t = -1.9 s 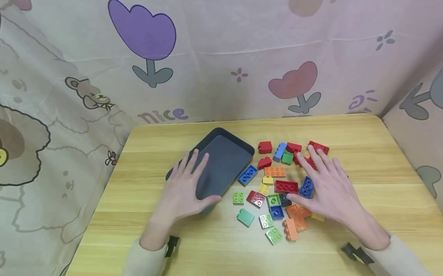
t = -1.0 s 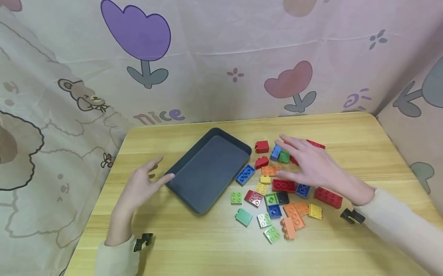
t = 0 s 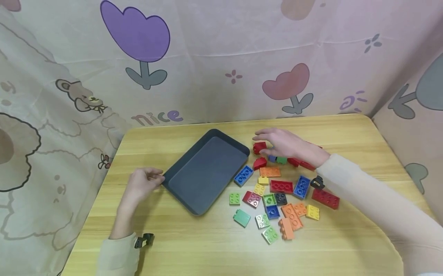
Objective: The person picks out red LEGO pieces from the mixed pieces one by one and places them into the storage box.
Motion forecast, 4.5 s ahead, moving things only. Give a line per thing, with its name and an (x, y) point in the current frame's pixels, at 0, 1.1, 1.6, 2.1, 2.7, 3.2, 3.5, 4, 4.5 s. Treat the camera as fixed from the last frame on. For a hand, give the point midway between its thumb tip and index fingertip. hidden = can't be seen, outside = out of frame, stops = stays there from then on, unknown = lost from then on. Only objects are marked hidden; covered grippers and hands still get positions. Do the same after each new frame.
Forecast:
red square LEGO brick: (260, 147) (258, 147) (259, 147) (259, 147) (260, 143) (254, 139) (251, 138) (243, 137) (234, 138)
right hand: (254, 147) (252, 152) (252, 152) (252, 152) (253, 148) (246, 143) (242, 142) (234, 141) (226, 142)

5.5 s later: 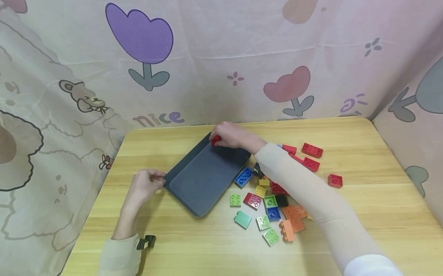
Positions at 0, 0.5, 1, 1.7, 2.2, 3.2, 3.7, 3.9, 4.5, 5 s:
right hand: (207, 143) (206, 144) (206, 145) (207, 146) (207, 146) (209, 131) (225, 125) (233, 127) (258, 131) (269, 132)

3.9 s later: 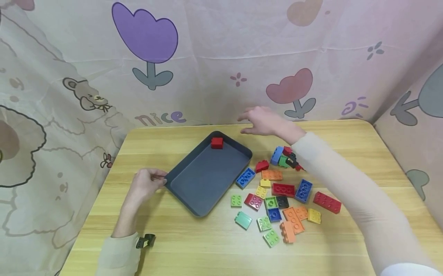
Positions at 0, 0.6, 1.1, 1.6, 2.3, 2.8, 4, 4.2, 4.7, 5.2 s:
small red LEGO brick: (288, 151) (288, 151) (288, 151) (288, 151) (290, 151) (289, 150) (290, 148) (289, 146) (285, 141) (275, 137)
right hand: (236, 127) (260, 131) (271, 133) (278, 139) (282, 150) (282, 152) (283, 149) (284, 147) (280, 141) (270, 137)

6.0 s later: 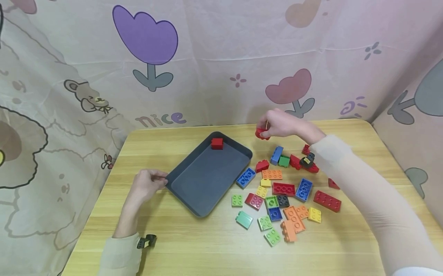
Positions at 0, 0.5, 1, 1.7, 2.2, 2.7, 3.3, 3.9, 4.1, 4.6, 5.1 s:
small red LEGO brick: (262, 133) (254, 133) (246, 137) (235, 142) (231, 145) (229, 146) (228, 148) stops
right hand: (257, 135) (249, 135) (239, 138) (227, 143) (224, 146) (221, 148) stops

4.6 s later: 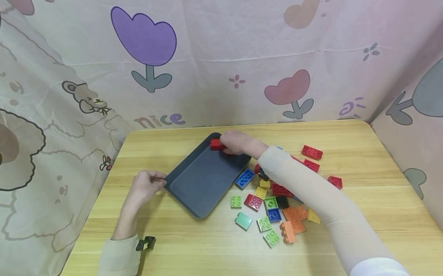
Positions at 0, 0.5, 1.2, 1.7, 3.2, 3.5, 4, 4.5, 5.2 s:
right hand: (220, 151) (219, 150) (221, 148) (230, 144) (285, 131) (292, 133) (297, 144) (299, 152) (302, 153)

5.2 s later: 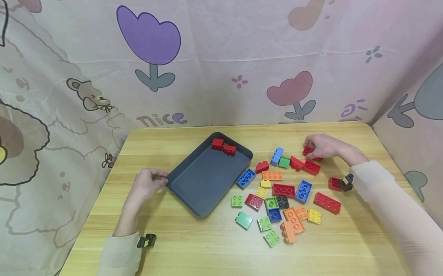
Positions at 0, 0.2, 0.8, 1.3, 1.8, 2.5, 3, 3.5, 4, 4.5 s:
long red LEGO brick: (312, 154) (312, 154) (312, 153) (309, 149) (304, 144) (291, 141) (282, 140) (272, 140) (263, 140) (253, 142)
right hand: (303, 154) (303, 154) (302, 154) (300, 149) (294, 145) (281, 142) (273, 142) (262, 142) (254, 142) (244, 145)

